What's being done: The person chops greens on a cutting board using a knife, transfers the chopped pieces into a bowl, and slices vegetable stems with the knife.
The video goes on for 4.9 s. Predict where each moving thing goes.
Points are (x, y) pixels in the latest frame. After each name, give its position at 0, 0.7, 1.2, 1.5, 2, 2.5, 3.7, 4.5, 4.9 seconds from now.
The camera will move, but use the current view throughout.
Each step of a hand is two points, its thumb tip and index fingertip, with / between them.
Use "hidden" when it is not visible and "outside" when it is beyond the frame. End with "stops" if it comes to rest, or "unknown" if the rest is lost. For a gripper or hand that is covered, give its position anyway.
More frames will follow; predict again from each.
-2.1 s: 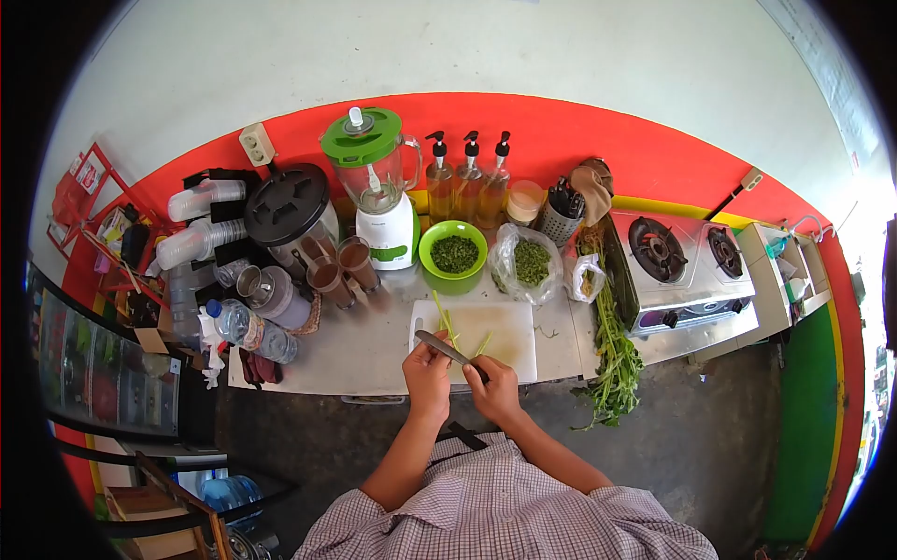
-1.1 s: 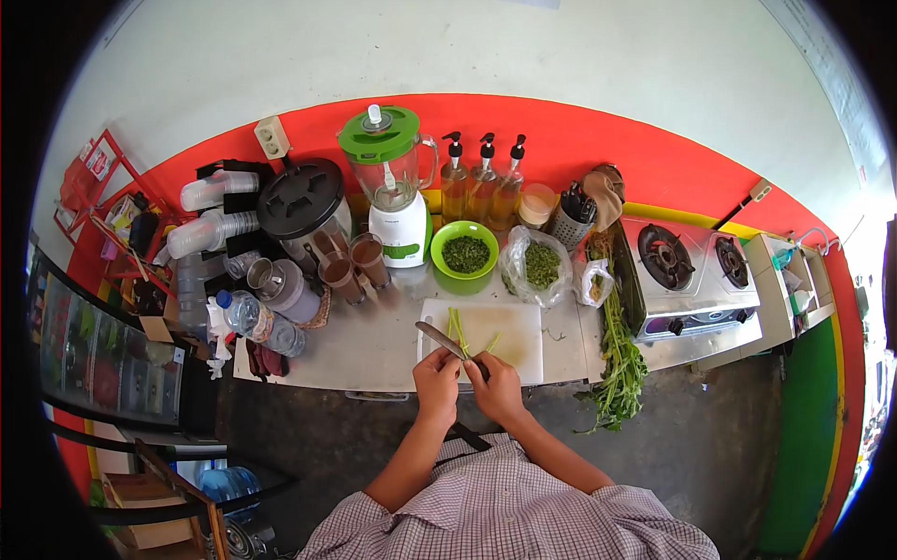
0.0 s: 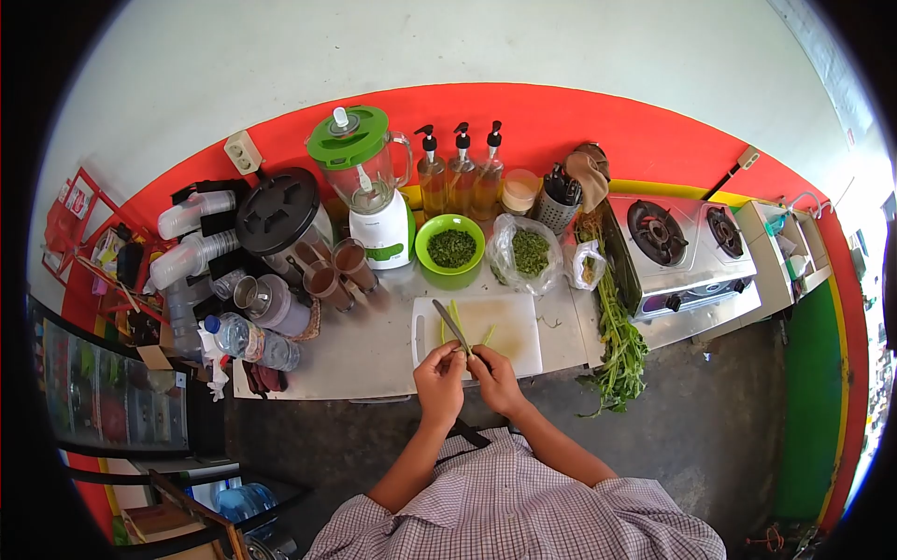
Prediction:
dark-handled kitchen knife: (457, 332) (465, 336) (472, 331) (484, 317) (496, 309) (500, 330) (489, 323) (466, 344) (460, 347)
long green vegetable stem: (458, 328) (474, 327) (482, 327) (489, 332) (491, 341) (485, 337) (478, 346) (449, 319) (441, 321)
left hand: (460, 353)/(459, 342) (475, 357)/(468, 349) (480, 355)/(476, 349) (489, 361)/(486, 352) (486, 365)/(484, 359) (482, 354)/(479, 351) (471, 351)/(473, 350) (461, 334)/(463, 333) (452, 336)/(457, 334)
right hand: (470, 359)/(465, 356) (477, 359)/(475, 339) (483, 354)/(475, 339) (492, 345)/(479, 329) (500, 331)/(489, 315) (489, 348)/(486, 345) (485, 341)/(482, 341) (481, 355)/(482, 358) (475, 358)/(477, 361)

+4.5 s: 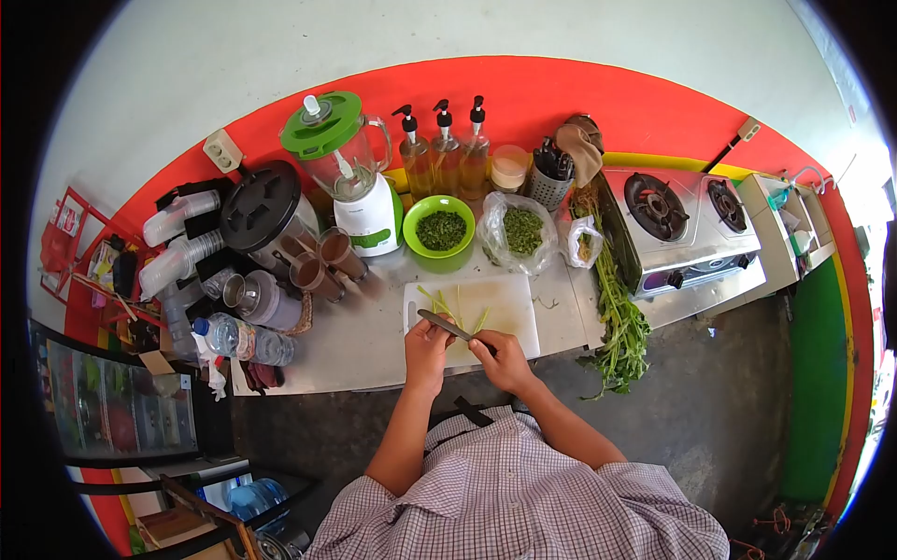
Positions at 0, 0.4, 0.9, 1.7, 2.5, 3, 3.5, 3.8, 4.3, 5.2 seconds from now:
long green vegetable stem: (436, 305) (428, 308) (439, 309) (448, 317) (465, 316) (456, 327) (448, 332) (445, 329) (432, 323) (429, 318)
left hand: (450, 320)/(452, 320) (440, 323)/(445, 321) (448, 330)/(452, 327) (461, 340)/(462, 334) (466, 342)/(466, 324) (453, 334)/(457, 326) (442, 331)/(451, 337) (443, 333)/(453, 340) (431, 328)/(441, 326) (431, 324)/(440, 321)
right hand: (471, 342)/(473, 344) (464, 345)/(468, 348) (468, 344)/(472, 352) (469, 343)/(470, 350) (477, 344)/(471, 328) (474, 349)/(465, 328) (469, 351)/(457, 334) stops

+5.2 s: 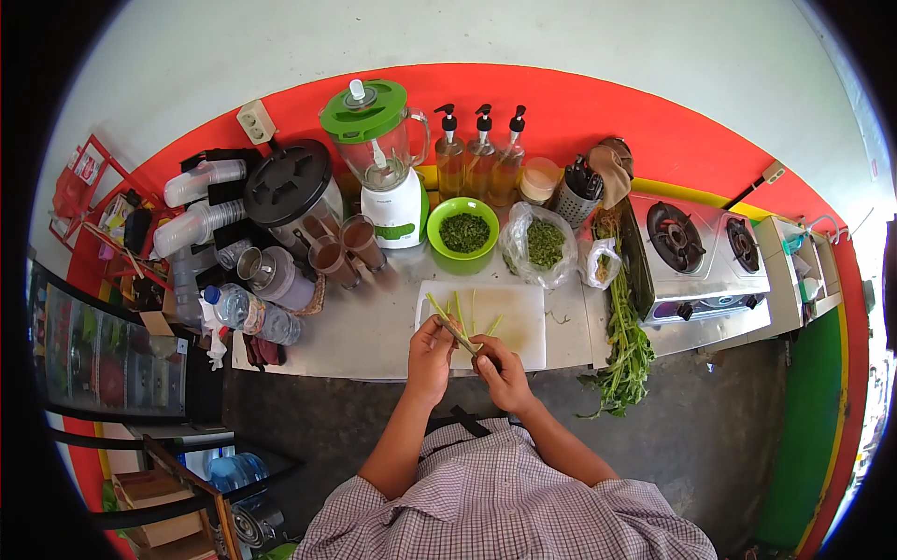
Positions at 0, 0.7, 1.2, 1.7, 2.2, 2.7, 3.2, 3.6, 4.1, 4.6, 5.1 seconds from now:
dark-handled kitchen knife: (464, 340) (470, 338) (469, 339) (472, 338) (469, 332) (470, 330) (472, 327) (478, 317) (471, 310) (489, 307) (507, 319)
long green vegetable stem: (447, 318) (464, 333) (464, 335) (470, 342) (473, 352) (481, 358) (480, 369) (475, 377) (462, 321) stops
left hand: (449, 324)/(458, 322) (468, 336)/(475, 338) (461, 334)/(468, 335) (468, 337)/(474, 338) (470, 338)/(473, 344) (471, 343)/(477, 350) (476, 346)/(484, 348) (476, 355)/(482, 361) (467, 339)/(463, 341) (481, 339)/(474, 334) (482, 342)/(479, 340)
right hand: (478, 358)/(472, 340) (482, 357)/(477, 342) (481, 357)/(478, 342) (483, 355)/(479, 341) (481, 354)/(477, 341) (479, 352)/(478, 340) (483, 347)/(479, 330) (486, 337)/(476, 328) (475, 315)/(477, 323) (492, 313)/(498, 312) (508, 328)/(500, 338)

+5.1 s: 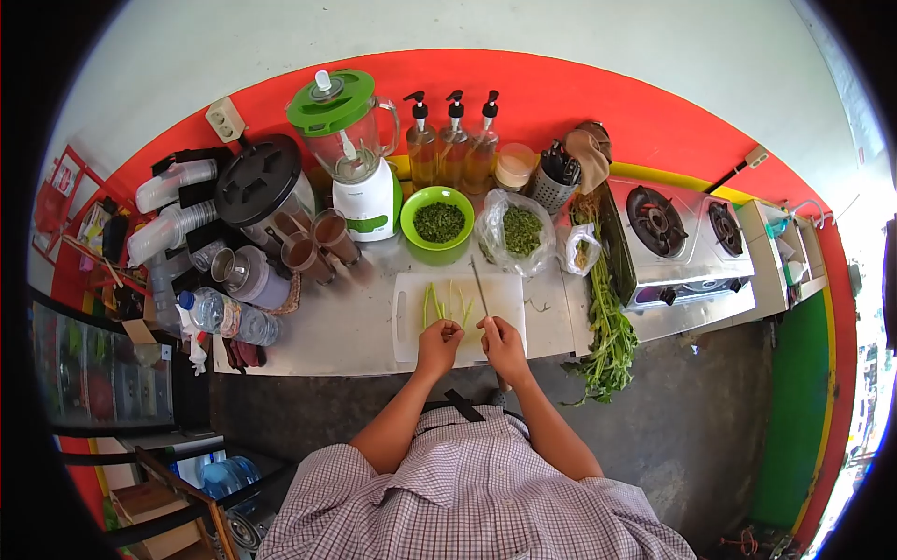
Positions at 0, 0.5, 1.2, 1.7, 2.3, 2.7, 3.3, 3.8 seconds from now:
dark-handled kitchen knife: (485, 309) (422, 336) (419, 333) (423, 330) (423, 337) (424, 329) (430, 331) (443, 317)
short green vegetable stem: (465, 315) (406, 309) (408, 304) (413, 307) (417, 311) (429, 311) (426, 312) (442, 314)
left hand: (460, 334)/(458, 332) (420, 326)/(422, 323) (419, 326)/(419, 318) (425, 328)/(426, 322) (426, 333)/(423, 325) (430, 333)/(428, 330) (424, 326)/(423, 324) (448, 337)/(447, 333)
right hand: (486, 319)/(479, 329) (439, 347)/(440, 343) (435, 344)/(438, 340) (437, 343)/(437, 339) (441, 349)/(441, 343) (441, 345)/(442, 342) (447, 346)/(446, 344) (459, 337)/(455, 337)

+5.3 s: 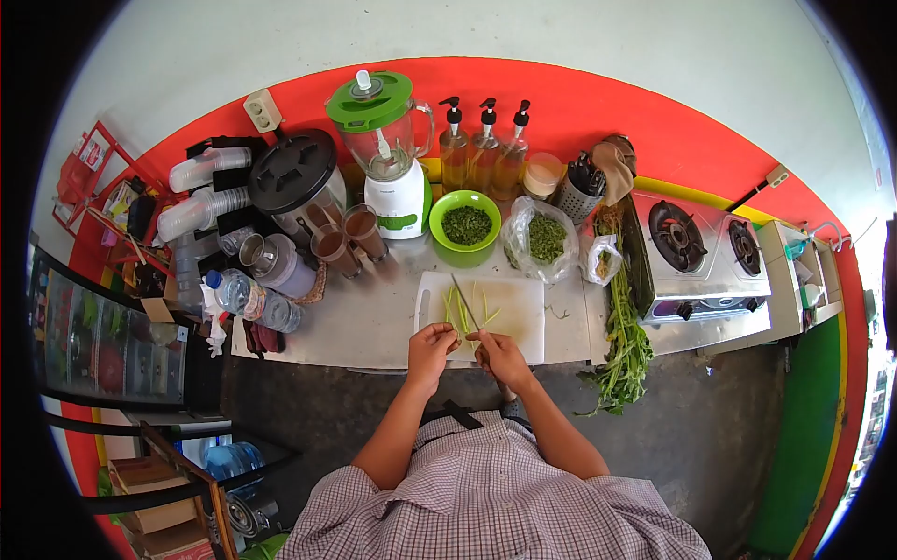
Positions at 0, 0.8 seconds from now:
dark-handled kitchen knife: (472, 316) (451, 339)
short green vegetable stem: (455, 319) (436, 316)
right hand: (482, 331)/(468, 341) (465, 351)/(462, 353)

